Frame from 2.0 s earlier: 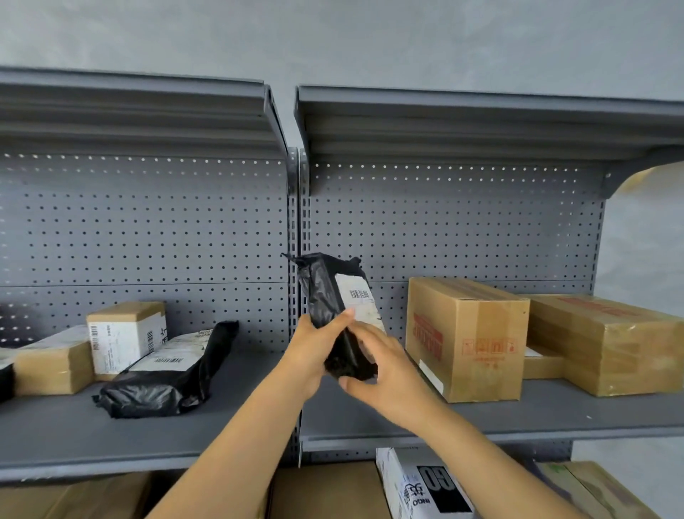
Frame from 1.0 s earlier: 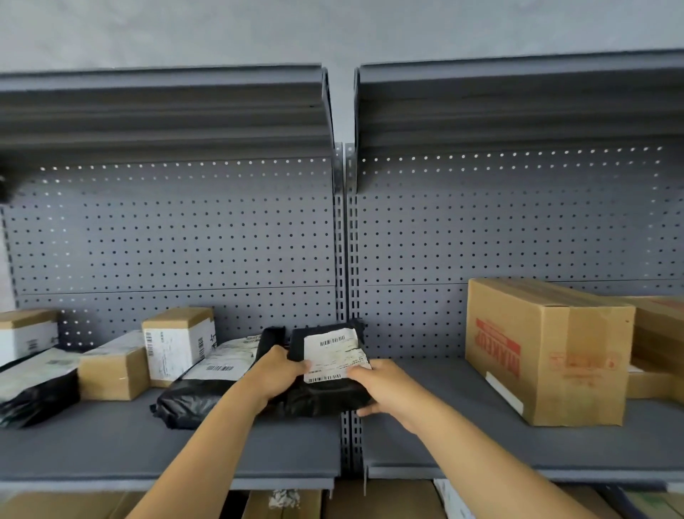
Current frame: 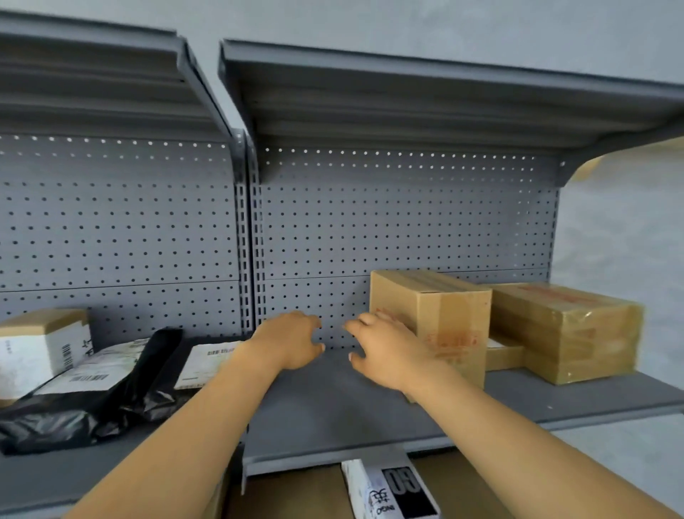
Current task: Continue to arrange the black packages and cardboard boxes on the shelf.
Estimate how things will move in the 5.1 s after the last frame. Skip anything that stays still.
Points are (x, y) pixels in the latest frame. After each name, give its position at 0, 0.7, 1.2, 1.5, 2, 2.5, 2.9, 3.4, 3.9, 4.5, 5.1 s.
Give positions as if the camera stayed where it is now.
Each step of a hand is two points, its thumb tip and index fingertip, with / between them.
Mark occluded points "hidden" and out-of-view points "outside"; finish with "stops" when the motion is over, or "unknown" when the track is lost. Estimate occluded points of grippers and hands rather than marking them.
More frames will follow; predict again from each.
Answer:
MAKEUP carton with labels on taped end: (436, 321) (434, 336) (431, 338) (420, 335) (359, 336) (349, 334) (355, 311) (369, 288) (370, 287) (380, 286) (318, 327)
left hand: (324, 344)/(321, 317) (428, 282)/(397, 279) (428, 279)/(420, 299) (404, 288)/(402, 298) (389, 270)/(343, 295) (297, 285)/(301, 321) (283, 286)/(303, 319) (336, 278)/(341, 293) (338, 278)/(354, 295) (341, 288)/(352, 272) (285, 340)/(273, 290)
right hand: (348, 349)/(347, 327) (474, 301)/(491, 277) (415, 326)/(468, 272) (401, 322)/(458, 267) (387, 336)/(375, 283) (429, 318)/(436, 316) (421, 293)/(394, 294) (398, 280)/(398, 272) (412, 278)/(400, 258) (430, 280)/(420, 258) (359, 339)/(358, 301)

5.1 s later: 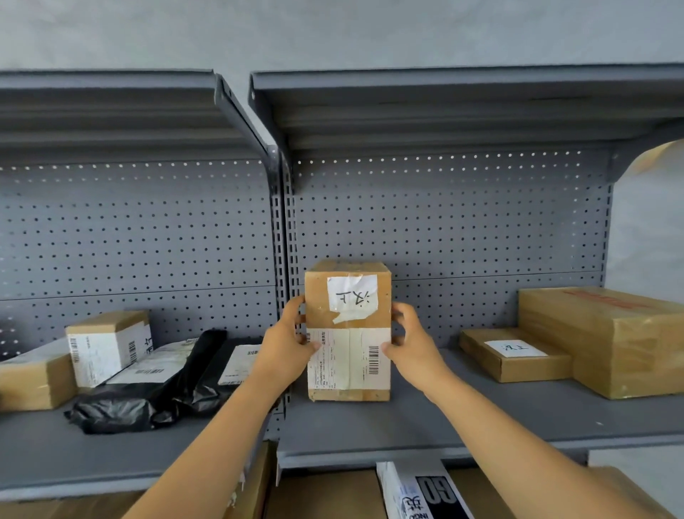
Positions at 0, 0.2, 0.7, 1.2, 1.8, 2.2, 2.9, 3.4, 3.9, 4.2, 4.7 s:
MAKEUP carton with labels on taped end: (348, 331) (343, 330) (333, 328) stops
small flat cardboard box: (514, 354) (514, 354) (514, 354) (492, 353) (493, 354) (485, 353) (481, 316) (481, 297) (459, 303) (466, 309) (435, 355)
left hand: (316, 342)/(304, 295) (312, 342)/(302, 299) (429, 302)/(432, 286) (498, 348)/(491, 365) (485, 347)/(486, 366) (478, 342)/(463, 348) (467, 341)/(443, 311) (497, 299)/(478, 294) (444, 293)/(442, 288) (443, 295)/(439, 293) (425, 349)/(397, 336)
right hand: (387, 343)/(386, 306) (379, 343)/(378, 305) (461, 351)/(461, 317) (524, 373)/(505, 347) (516, 366)/(497, 343) (501, 367)/(496, 333) (504, 316)/(502, 318) (479, 298)/(500, 288) (495, 299)/(491, 281) (495, 304)/(486, 295) (455, 336)/(459, 347)

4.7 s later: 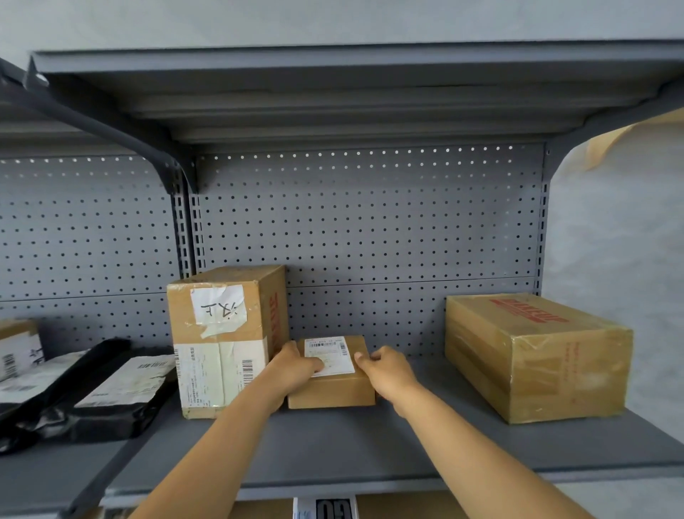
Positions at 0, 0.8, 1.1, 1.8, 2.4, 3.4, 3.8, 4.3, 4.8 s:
MAKEUP carton with labels over red lettering: (538, 355) (538, 355) (538, 355) (525, 321) (480, 309) (465, 312) (437, 317) (414, 329) (436, 321)
left hand: (322, 364)/(302, 348) (394, 338)/(393, 334) (477, 299)/(459, 306) (491, 342)/(478, 323) (443, 345)/(416, 314) (455, 340)/(417, 318) (486, 354)/(383, 312) (436, 372)/(346, 333) (439, 377)/(369, 331)
right hand: (358, 350)/(366, 361) (436, 311)/(437, 282) (560, 297)/(555, 280) (601, 310)/(584, 313) (552, 320)/(531, 289) (506, 361)/(514, 315) (466, 401)/(482, 331) (484, 371)/(493, 325) (498, 340)/(493, 330)

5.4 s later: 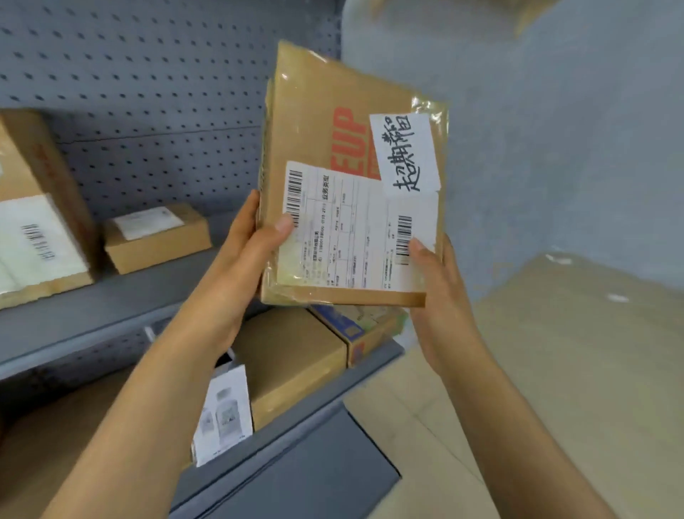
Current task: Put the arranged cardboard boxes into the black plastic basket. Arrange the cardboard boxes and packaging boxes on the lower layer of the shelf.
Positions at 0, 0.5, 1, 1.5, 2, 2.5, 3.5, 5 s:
MAKEUP carton with labels over red lettering: (355, 182) outside hidden hidden hidden hidden hidden hidden
left hand: (291, 217)/(274, 190) outside unknown

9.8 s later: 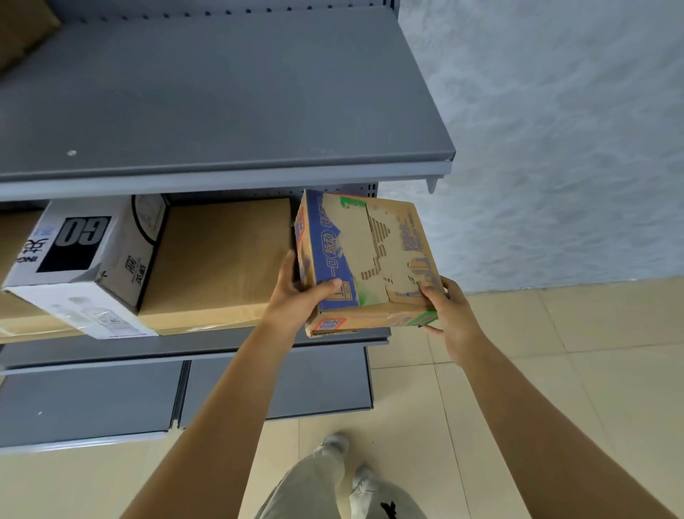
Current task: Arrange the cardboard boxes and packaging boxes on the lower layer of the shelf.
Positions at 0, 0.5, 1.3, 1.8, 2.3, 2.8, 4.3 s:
carton with blue, red and green print: (368, 262) (384, 267) (400, 248) (384, 304) (406, 266) (373, 268) (392, 259)
left hand: (341, 283)/(318, 257) (310, 241)/(319, 256) (358, 333)/(319, 248) (319, 333)/(347, 299) (329, 305)/(325, 301) (332, 300)/(326, 280) (158, 305)/(171, 328)
right hand: (422, 282)/(425, 277) (450, 267)/(436, 279) (470, 254)/(442, 257) (456, 268)/(452, 294) (459, 278)/(475, 277) (398, 284)/(412, 293) (250, 292)/(289, 260)

